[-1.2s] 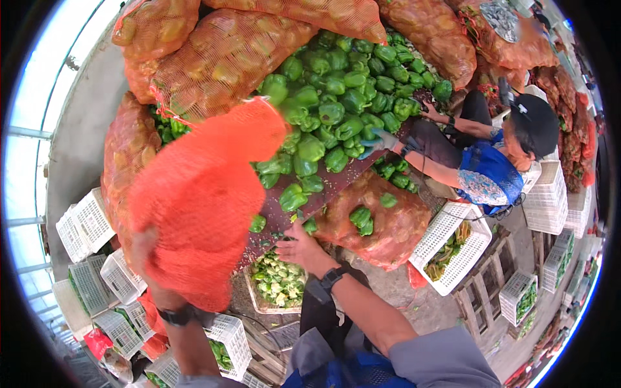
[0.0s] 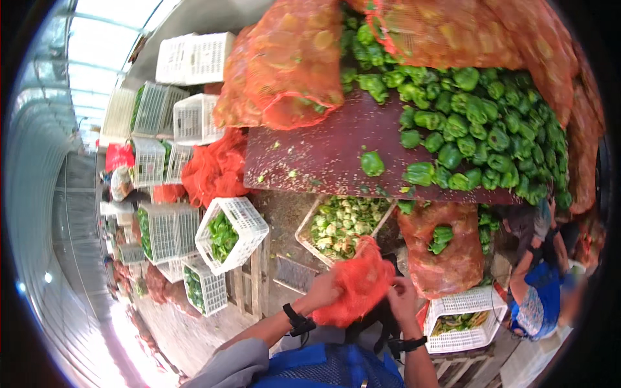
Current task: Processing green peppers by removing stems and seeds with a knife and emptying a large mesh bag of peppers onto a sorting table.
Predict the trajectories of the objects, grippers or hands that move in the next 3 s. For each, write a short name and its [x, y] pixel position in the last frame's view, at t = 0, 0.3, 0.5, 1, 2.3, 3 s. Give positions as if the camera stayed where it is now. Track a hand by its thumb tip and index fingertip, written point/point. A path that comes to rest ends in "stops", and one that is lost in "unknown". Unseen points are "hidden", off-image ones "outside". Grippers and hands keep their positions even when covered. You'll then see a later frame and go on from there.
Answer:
empty red mesh bag: [357, 284] [353, 311] [329, 311] [177, 151] hidden hidden
left hand: [339, 286]/[346, 268] [358, 309]/[360, 279] [321, 305]/[327, 290] [160, 189]/[154, 176] [406, 215]/[404, 191] [376, 175]/[371, 161]
right hand: [380, 294]/[384, 282] [365, 301]/[361, 286] [345, 297]/[342, 283] [433, 341]/[434, 341] [440, 233]/[444, 241] [423, 223]/[436, 227]

